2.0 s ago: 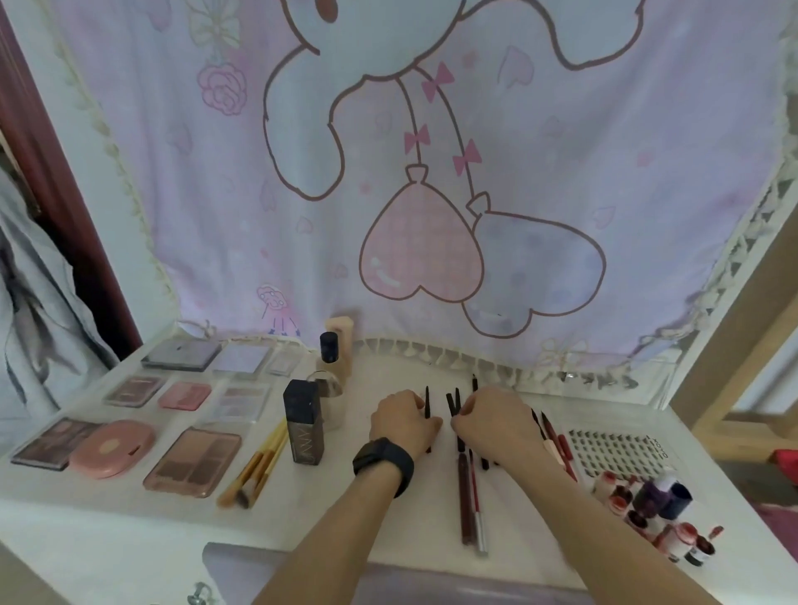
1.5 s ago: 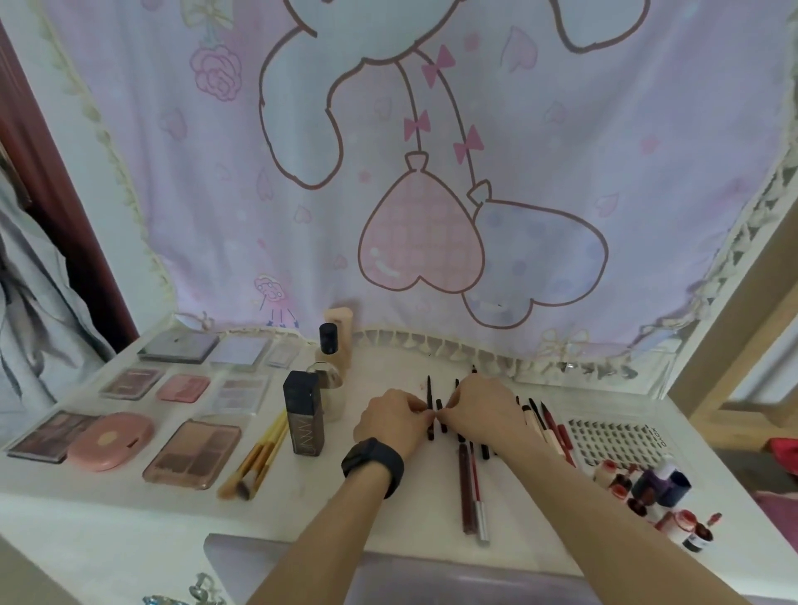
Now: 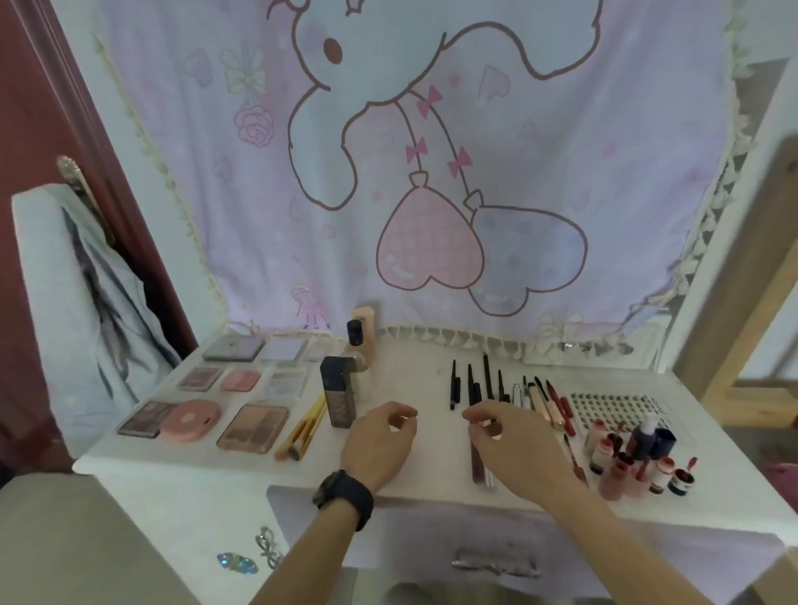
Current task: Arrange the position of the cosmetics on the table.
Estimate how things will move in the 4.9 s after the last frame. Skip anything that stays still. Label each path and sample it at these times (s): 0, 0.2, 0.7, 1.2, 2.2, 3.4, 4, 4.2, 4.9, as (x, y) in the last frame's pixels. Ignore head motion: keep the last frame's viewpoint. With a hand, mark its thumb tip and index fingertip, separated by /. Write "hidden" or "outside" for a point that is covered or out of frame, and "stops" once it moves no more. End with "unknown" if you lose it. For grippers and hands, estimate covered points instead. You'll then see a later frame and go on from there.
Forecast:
square brown foundation bottle: (340, 405) (340, 405) (340, 405) (340, 396) (418, 478) (414, 436) (409, 352) (409, 339) (414, 334)
square black bottle cap: (334, 372) (334, 372) (334, 372) (334, 371) (455, 459) (496, 420) (459, 349) (444, 337) (438, 342)
left hand: (413, 415)/(417, 409) (382, 438)/(389, 432) (340, 422)/(308, 400) (361, 395)/(330, 387) (445, 491)/(426, 446) (421, 424)/(419, 409) (417, 345)/(407, 338) (416, 336)/(411, 330) (412, 347)/(407, 326)
right hand: (476, 422)/(460, 407) (463, 477)/(447, 459) (388, 486)/(387, 444) (389, 495)/(395, 462) (447, 440)/(452, 464) (506, 423)/(482, 410) (451, 352)/(463, 342) (439, 339)/(449, 331) (439, 349)/(448, 350)

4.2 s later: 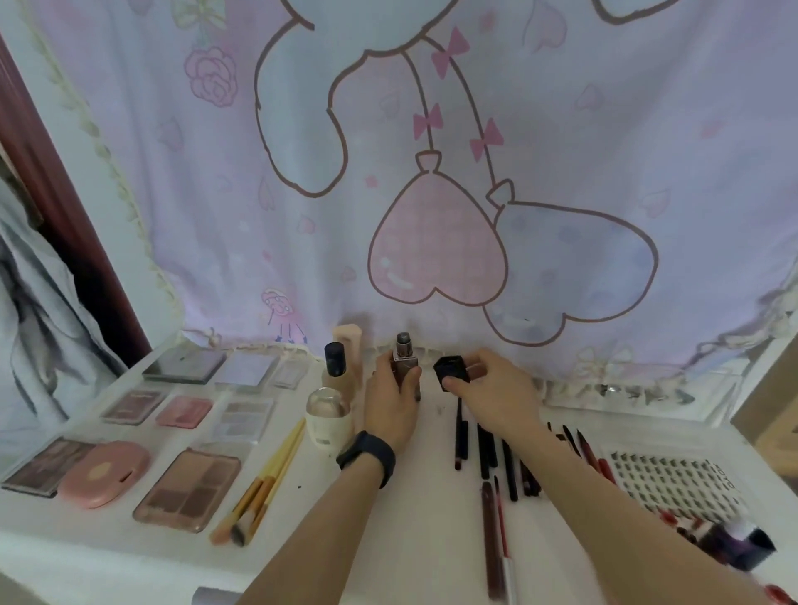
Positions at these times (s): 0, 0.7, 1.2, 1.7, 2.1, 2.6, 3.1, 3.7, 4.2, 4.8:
rounded cream-white bottle: (329, 429) (329, 429) (329, 429) (329, 429) (329, 429) (332, 432) (341, 481) (491, 549) (488, 545) (493, 565)
clear domed bottle cap: (327, 402) (327, 402) (327, 402) (327, 402) (327, 402) (329, 402) (379, 458) (551, 562) (561, 592) (549, 593)
left hand: (414, 366)/(408, 358) (408, 377)/(402, 348) (411, 386)/(403, 345) (380, 462)/(374, 422) (312, 455)/(283, 410) (340, 429)/(315, 400) (363, 480)/(348, 450) (493, 512)/(490, 513) (478, 476)/(485, 519) (470, 486)/(468, 552)
right hand: (444, 374)/(457, 363) (442, 380)/(453, 382) (452, 382)/(458, 373) (447, 454)/(438, 429) (353, 580)/(363, 505) (350, 589)/(363, 511) (387, 590)/(369, 553) (549, 533)/(524, 565) (538, 562)/(525, 573) (542, 546)/(539, 577)

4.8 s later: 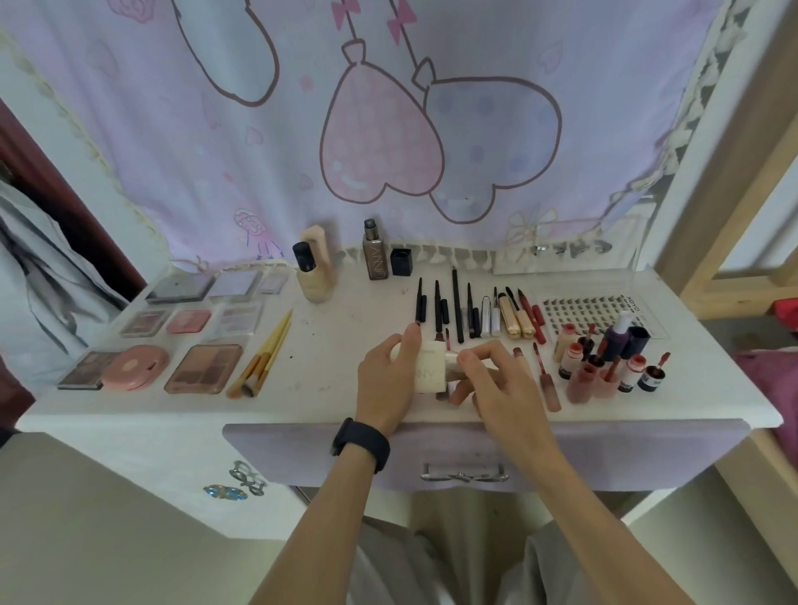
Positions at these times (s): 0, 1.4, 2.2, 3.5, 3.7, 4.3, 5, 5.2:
rounded cream-white bottle: (430, 368) (423, 356) (378, 321) (368, 275) stops
clear domed bottle cap: (460, 367) (449, 348) (459, 335) (402, 277) stops
left hand: (414, 323)/(414, 366) (402, 316)/(419, 353) (369, 309)/(390, 319) (372, 286)/(360, 261) (371, 287)/(350, 254) (373, 290)/(356, 259) (374, 289)/(358, 265) (373, 289)/(358, 266)
right hand: (462, 347)/(461, 367) (443, 354)/(435, 328) (458, 352)/(471, 327) (397, 279)/(399, 271) (399, 280)/(401, 270) (402, 286)/(404, 278) (396, 277)/(405, 269) (392, 285)/(404, 267)

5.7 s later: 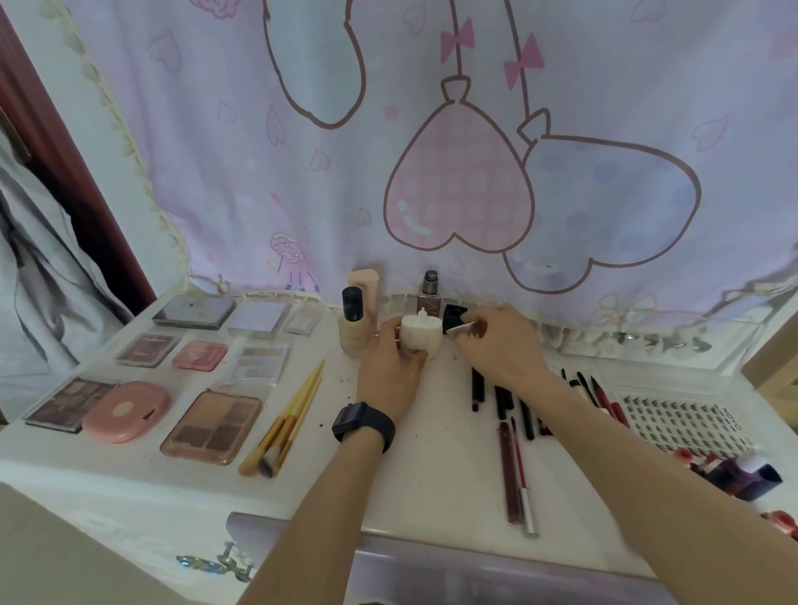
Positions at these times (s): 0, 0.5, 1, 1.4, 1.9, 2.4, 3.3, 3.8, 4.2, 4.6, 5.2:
clear domed bottle cap: (465, 329) (457, 339) (456, 347) stops
round beige foundation bottle: (357, 336) (357, 336) (357, 336) (357, 336) (357, 336) (357, 336) (354, 333) (340, 366) (453, 464) (517, 492) (529, 531)
round black cap with applicator wand: (353, 303) (353, 303) (353, 303) (353, 303) (353, 303) (353, 303) (354, 303) (339, 320) (499, 444) (577, 491) (632, 570)
left hand: (424, 352)/(409, 321) (425, 352)/(411, 321) (424, 351)/(411, 321) (422, 351)/(410, 321) (418, 356)/(402, 317) (382, 426)/(383, 401) (361, 333)/(350, 343) (366, 370)/(352, 360) (476, 495)/(460, 434) (527, 520)/(526, 480) (531, 567)/(547, 531)
right hand: (459, 332)/(461, 320) (451, 337)/(463, 344) (468, 351)/(452, 336) (471, 353)/(456, 337) (485, 359)/(483, 337) (449, 489)/(435, 449) (388, 490)/(392, 429) (395, 478)/(396, 434) (522, 408)/(546, 474) (577, 442)/(670, 531) (685, 548)/(642, 555)

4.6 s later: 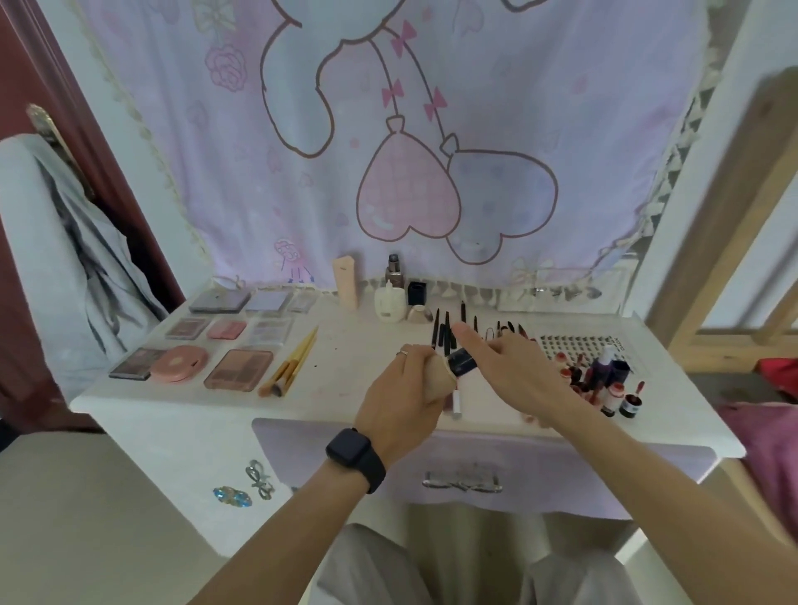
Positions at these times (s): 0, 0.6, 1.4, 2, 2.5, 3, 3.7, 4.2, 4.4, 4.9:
round beige foundation bottle: (436, 378) (444, 399) (443, 398) (426, 399) (388, 388) (349, 357) (376, 319) (382, 317) stops
round black cap with applicator wand: (463, 362) (480, 387) (473, 382) (460, 372) (451, 356) (441, 332) (415, 316) stops
left hand: (441, 392)/(437, 363) (442, 417)/(449, 391) (447, 419)/(447, 390) (429, 421)/(429, 392) (392, 405)/(390, 379) (369, 370)/(360, 355) (392, 330)/(377, 308) (395, 330)/(378, 309) stops
right hand: (455, 327)/(506, 370) (488, 355)/(499, 392) (474, 361)/(472, 359) (464, 378)/(453, 357) (455, 362)/(440, 337) (439, 342)/(433, 332) (411, 328)/(419, 320) stops

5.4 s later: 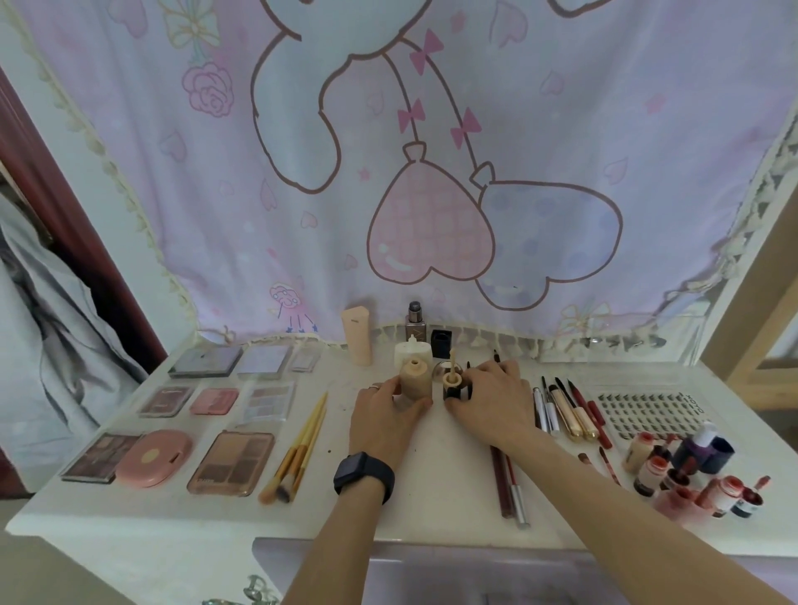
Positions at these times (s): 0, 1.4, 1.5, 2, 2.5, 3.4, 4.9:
peach cosmetic tube: (357, 332) (357, 332) (359, 328) (332, 359) (489, 483) (571, 543) (408, 439)
small peach tube cap: (360, 359) (360, 359) (363, 357) (374, 369) (553, 486) (606, 512) (458, 428)
left hand: (427, 395)/(409, 380) (356, 335)/(343, 297) (355, 328)/(349, 306) (311, 353)/(306, 357) (496, 489)/(449, 424) (585, 538)/(569, 525) (415, 441)/(389, 430)
right hand: (451, 391)/(459, 387) (373, 497)/(375, 445) (373, 496)/(375, 444) (371, 489)/(382, 442) (545, 475)/(527, 495) (628, 532)/(613, 477) (462, 431)/(463, 418)

